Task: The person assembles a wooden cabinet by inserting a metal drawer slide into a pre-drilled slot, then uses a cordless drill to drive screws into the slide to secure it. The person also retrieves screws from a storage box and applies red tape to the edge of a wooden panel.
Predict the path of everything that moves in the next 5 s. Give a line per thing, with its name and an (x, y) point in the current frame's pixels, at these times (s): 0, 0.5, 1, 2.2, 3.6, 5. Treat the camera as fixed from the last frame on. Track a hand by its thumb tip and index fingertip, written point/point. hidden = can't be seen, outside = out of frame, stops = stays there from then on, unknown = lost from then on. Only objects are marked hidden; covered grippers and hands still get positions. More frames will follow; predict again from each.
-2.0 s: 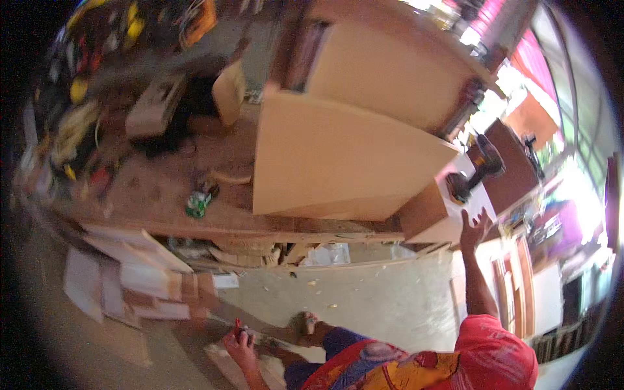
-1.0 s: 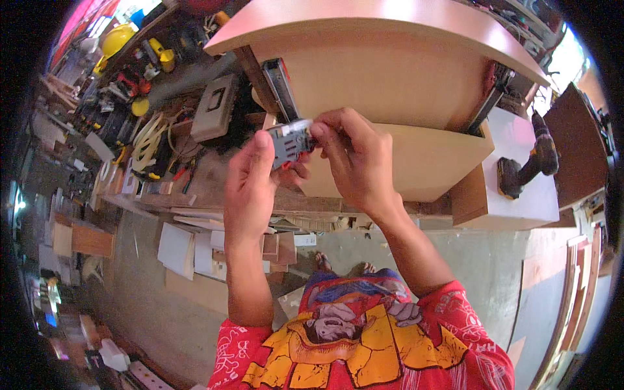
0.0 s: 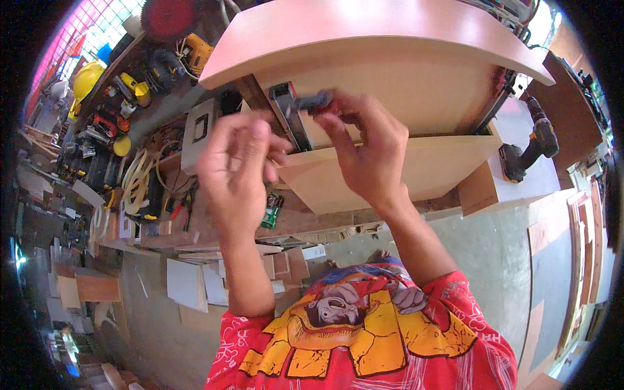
black and red drawer slide clip: (318, 102) (316, 71) (316, 72) (293, 76) (305, 83) (293, 82)
left hand: (265, 127)/(261, 118) (270, 91)/(203, 39) (286, 77)/(255, 29) (269, 78)/(236, 32) (287, 73)/(234, 29) (282, 79)/(222, 33)
right hand: (325, 116)/(326, 96) (320, 84)/(332, 73) (322, 83)/(337, 63) (311, 84)/(320, 66) (318, 83)/(321, 71) (312, 85)/(314, 72)

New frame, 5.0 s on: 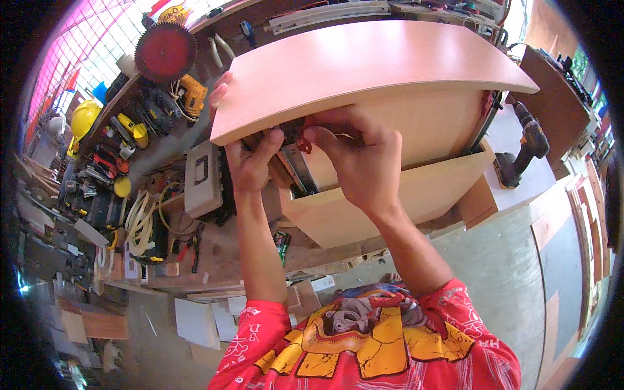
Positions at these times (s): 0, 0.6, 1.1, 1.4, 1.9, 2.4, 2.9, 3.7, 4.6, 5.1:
left hand: (284, 130)/(221, 84) (284, 128)/(224, 83) (290, 125)/(231, 82) (283, 124)/(231, 85) (278, 125)/(224, 83) (269, 132)/(233, 102) (287, 131)/(237, 86) (284, 127)/(229, 83) (261, 110)/(226, 81) (266, 117)/(228, 86)
right hand: (313, 133)/(314, 120) (319, 134)/(327, 116) (321, 128)/(324, 116) (316, 125)/(320, 117) (311, 125)/(315, 118) (310, 125)/(313, 115) (303, 119)/(308, 107) (316, 118)/(321, 111) (320, 116)/(320, 98) (305, 106)/(304, 92)

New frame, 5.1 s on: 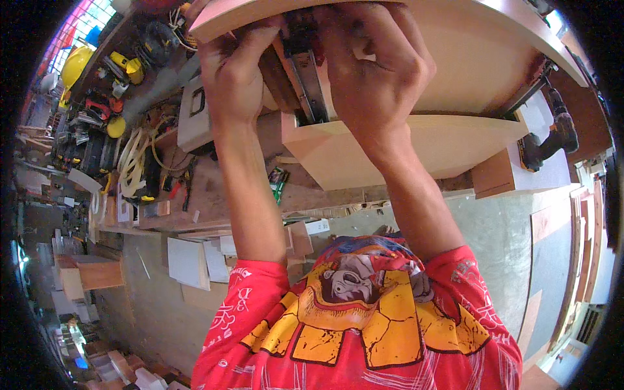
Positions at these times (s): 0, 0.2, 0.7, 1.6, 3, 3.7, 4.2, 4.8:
left hand: (273, 21)/outside (275, 26)/outside (275, 21)/outside (281, 24)/outside (249, 6)/outside (255, 12)/outside (253, 8)/outside (265, 28)/outside
right hand: (329, 5)/outside (333, 8)/outside (336, 7)/outside (353, 34)/(347, 8) (334, 39)/outside (366, 44)/(333, 8) (346, 47)/(332, 13) (340, 55)/(338, 32)

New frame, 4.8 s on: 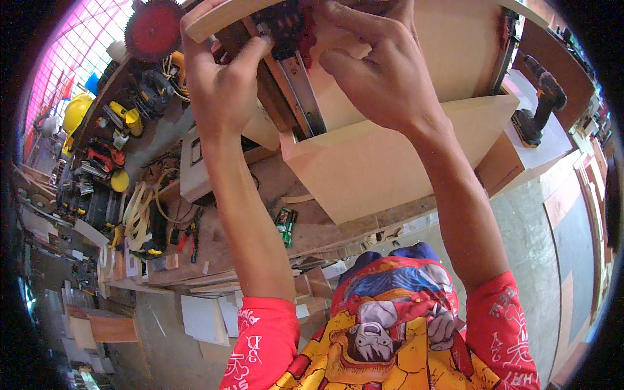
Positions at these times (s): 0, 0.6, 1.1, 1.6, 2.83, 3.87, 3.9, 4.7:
left hand: (252, 44)/outside (261, 43)/outside (250, 40)/(224, 0) (268, 45)/(229, 2) (310, 204)/(288, 199) (397, 305)/(384, 301) (397, 305)/(383, 301) (389, 296)/(377, 284)
right hand: (324, 48)/(318, 30) (349, 50)/(328, 47) (357, 32)/outside (364, 37)/(342, 17) (481, 233)/(478, 214) (482, 271)/(473, 258) (480, 271)/(471, 258) (463, 269)/(459, 254)

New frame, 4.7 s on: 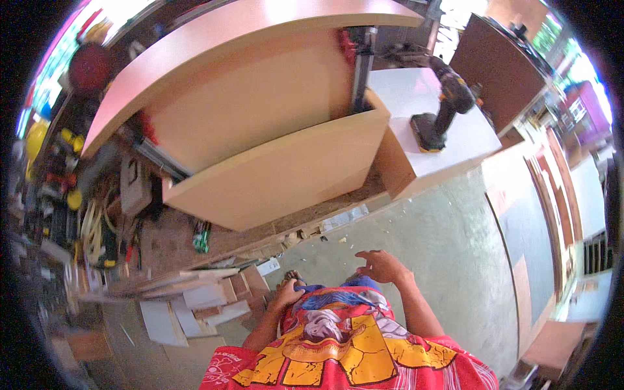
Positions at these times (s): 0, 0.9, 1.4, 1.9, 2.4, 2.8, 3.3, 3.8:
weathered wooden block: hidden hidden hidden (414, 56) (414, 56) (414, 56) (402, 60) (398, 67)
left hand: (305, 291)/(295, 280) (313, 286)/(306, 283) (341, 262)/(335, 261) (374, 234)/(367, 232) (395, 255)/(392, 257) (432, 202)/(417, 201) (438, 184)/(420, 183) (437, 192)/(420, 197)
right hand: (359, 271)/(358, 257) (433, 300)/(435, 292) (439, 242)/(431, 237) (537, 187)/(529, 192) (516, 95)/(509, 95) (431, 64)/(428, 64) (414, 52)/(416, 55) (416, 70)/(417, 70)

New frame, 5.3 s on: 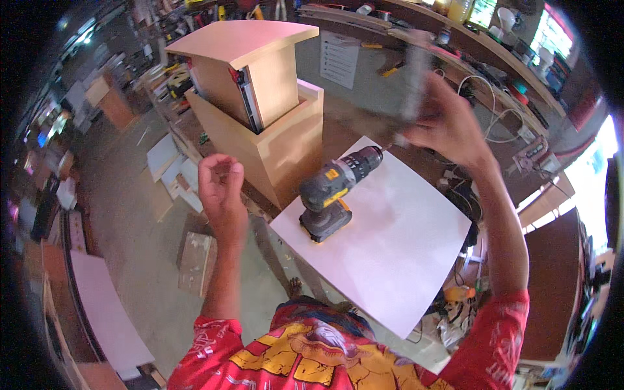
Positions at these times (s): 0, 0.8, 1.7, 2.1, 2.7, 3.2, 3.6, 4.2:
weathered wooden block: (414, 83) (306, 77) (289, 75) (243, 47) (228, 51) (214, 63) (217, 84) (180, 121)
left hand: (236, 164)/(228, 158) (177, 233)/(174, 231) (209, 161)/(209, 155) (275, 45)/(234, 15) (271, 52)/(193, 31) (223, 57)/(168, 50) (232, 77)/(183, 62) (178, 132)/(151, 127)
right hand: (402, 133)/(405, 86) (295, 109)/(308, 80) (306, 114)/(317, 82) (331, 103)/(357, 40) (431, 313)/(431, 296) (431, 312)/(432, 295) (430, 318)/(426, 302) (533, 111)/(529, 104)

